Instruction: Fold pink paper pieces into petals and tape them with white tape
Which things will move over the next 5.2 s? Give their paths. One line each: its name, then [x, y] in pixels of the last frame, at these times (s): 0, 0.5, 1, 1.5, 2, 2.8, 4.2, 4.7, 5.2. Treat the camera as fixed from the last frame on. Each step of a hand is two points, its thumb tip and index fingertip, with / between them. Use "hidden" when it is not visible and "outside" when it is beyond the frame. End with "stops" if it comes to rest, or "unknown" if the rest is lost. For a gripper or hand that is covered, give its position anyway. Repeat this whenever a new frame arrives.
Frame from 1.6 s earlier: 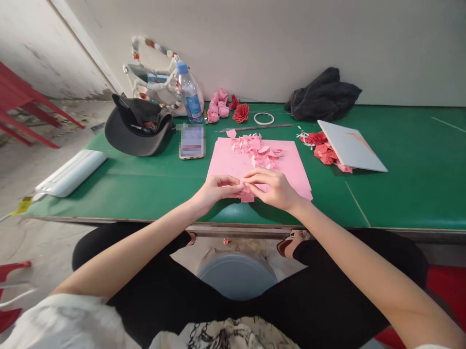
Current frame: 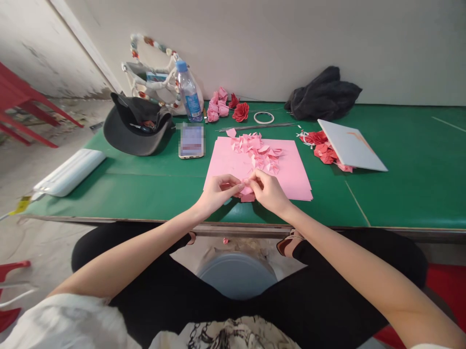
small pink paper piece: hidden hidden hidden hidden [247, 187] [254, 177] [248, 176] stops
left hand: [249, 187]/[245, 189] [243, 180]/[239, 182] [247, 186]/[243, 181] [244, 184]/[242, 180] [230, 167]/[234, 170] [245, 182]/[246, 185] [248, 176]/[249, 179] [246, 176]/[245, 180] [248, 178]/[245, 181]
right hand: [246, 180]/[250, 187] [243, 183]/[241, 176] [249, 181]/[243, 174] [250, 179]/[246, 170] [243, 197]/[242, 181] [243, 180]/[248, 181] [247, 171]/[247, 174] [242, 172]/[244, 178] [243, 173]/[245, 180]

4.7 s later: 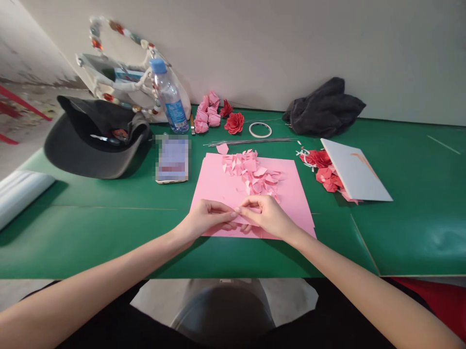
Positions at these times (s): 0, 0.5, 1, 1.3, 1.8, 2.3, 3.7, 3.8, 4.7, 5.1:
left hand: [240, 216]/[239, 216] [242, 216]/[238, 217] [240, 202]/[240, 207] [243, 204]/[240, 214] [241, 202]/[243, 206] [241, 202]/[240, 207] [244, 212]/[236, 209] [245, 212]/[238, 210] [243, 206]/[239, 203] [242, 206]/[239, 204]
right hand: [234, 211]/[236, 215] [235, 213]/[238, 217] [246, 200]/[246, 200] [245, 199]/[245, 198] [249, 204]/[248, 205] [246, 206]/[244, 201] [249, 223]/[242, 225] [248, 223]/[241, 224] [245, 214]/[246, 215] [246, 215]/[247, 215]

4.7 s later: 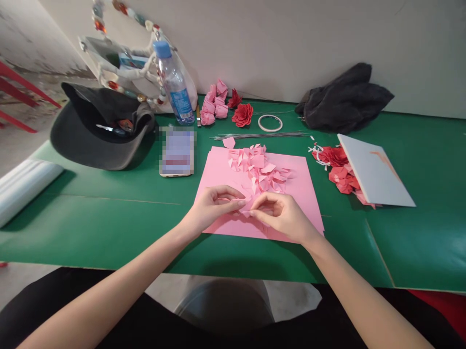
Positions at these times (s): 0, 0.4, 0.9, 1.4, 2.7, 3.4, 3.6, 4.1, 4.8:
small pink paper piece: [247, 208] [247, 207] [244, 203] [244, 197] [250, 206] [251, 212] [249, 210] [249, 207] [246, 203]
left hand: [249, 205]/[244, 201] [248, 204]/[244, 201] [248, 213]/[244, 200] [250, 204]/[246, 208] [253, 210]/[253, 212] [252, 214]/[250, 215] [250, 209]/[250, 212] [251, 207]/[249, 210] [247, 205]/[241, 202]
right hand: [251, 213]/[251, 214] [252, 214]/[253, 214] [249, 213]/[254, 197] [251, 205]/[250, 193] [256, 206]/[250, 201] [257, 210]/[249, 207] stops

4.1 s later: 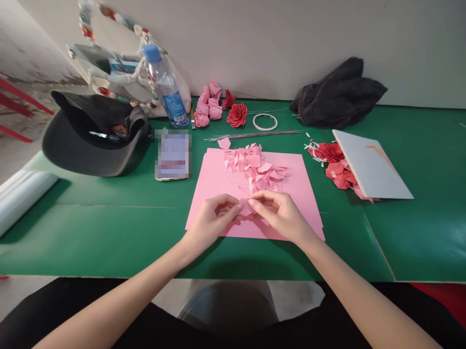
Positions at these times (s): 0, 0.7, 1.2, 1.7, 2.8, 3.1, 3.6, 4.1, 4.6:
small pink paper piece: [245, 207] [242, 204] [244, 205] [280, 186] hidden hidden hidden hidden hidden
small pink paper piece: hidden hidden hidden hidden [241, 202] [244, 206] [244, 211] [245, 215] [246, 214]
left hand: [247, 208]/[245, 211] [243, 206]/[237, 203] [246, 211]/[241, 202] [233, 199]/[237, 187] [234, 196]/[235, 191] [234, 196]/[237, 202] [248, 220]/[243, 216] [248, 218]/[248, 218] [250, 219]/[246, 219]
right hand: [248, 205]/[243, 204] [242, 216]/[244, 207] [250, 210]/[245, 207] [276, 180]/[277, 167] [252, 204]/[245, 200] [255, 202]/[249, 198] [247, 208]/[241, 210] [247, 210]/[248, 208] [246, 209]/[247, 210]

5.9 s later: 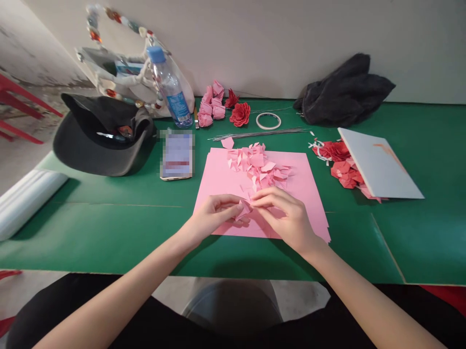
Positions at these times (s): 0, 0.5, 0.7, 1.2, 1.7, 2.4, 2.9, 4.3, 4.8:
small pink paper piece: [245, 207] [243, 209] [246, 209] [246, 209] [247, 213] [247, 207] [281, 197] hidden hidden
left hand: [250, 207]/[249, 210] [249, 204]/[248, 211] [249, 207]/[248, 211] [249, 207]/[248, 213] [249, 209]/[246, 217] [244, 204]/[246, 202] [238, 201]/[242, 185] [238, 208]/[240, 189] [243, 211]/[245, 195]
right hand: [257, 207]/[250, 210] [251, 216]/[245, 212] [251, 208]/[246, 207] [250, 210]/[247, 211] [248, 213]/[252, 215] [255, 209]/[249, 209] [331, 164]/[334, 152] [262, 200]/[252, 190] [247, 209]/[244, 200]

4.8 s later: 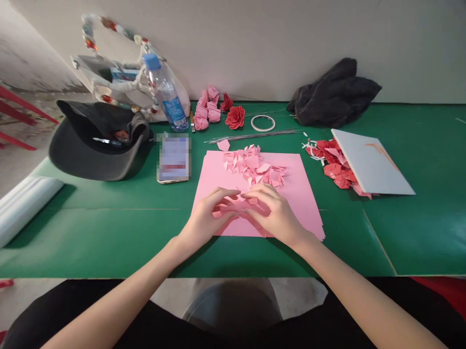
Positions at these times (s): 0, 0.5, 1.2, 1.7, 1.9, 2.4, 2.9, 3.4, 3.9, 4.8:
small pink paper piece: [241, 202] [245, 206] [244, 211] [245, 214] [246, 213] [246, 216] [246, 216] [244, 206] [239, 208] [241, 211]
left hand: [239, 212]/[241, 195] [239, 205]/[242, 203] [249, 221]/[241, 210] [248, 221]/[245, 214] [247, 220]/[246, 214] [250, 223]/[249, 218] [250, 221]/[247, 218] [242, 207]/[239, 211] stops
right hand: [243, 209]/[240, 200] [251, 204]/[252, 203] [245, 211]/[245, 213] [244, 211]/[247, 210] [244, 211]/[246, 211] [242, 213]/[245, 214] [244, 211]/[245, 214] [250, 203]/[251, 199] [251, 212]/[242, 214] [242, 212]/[245, 215]

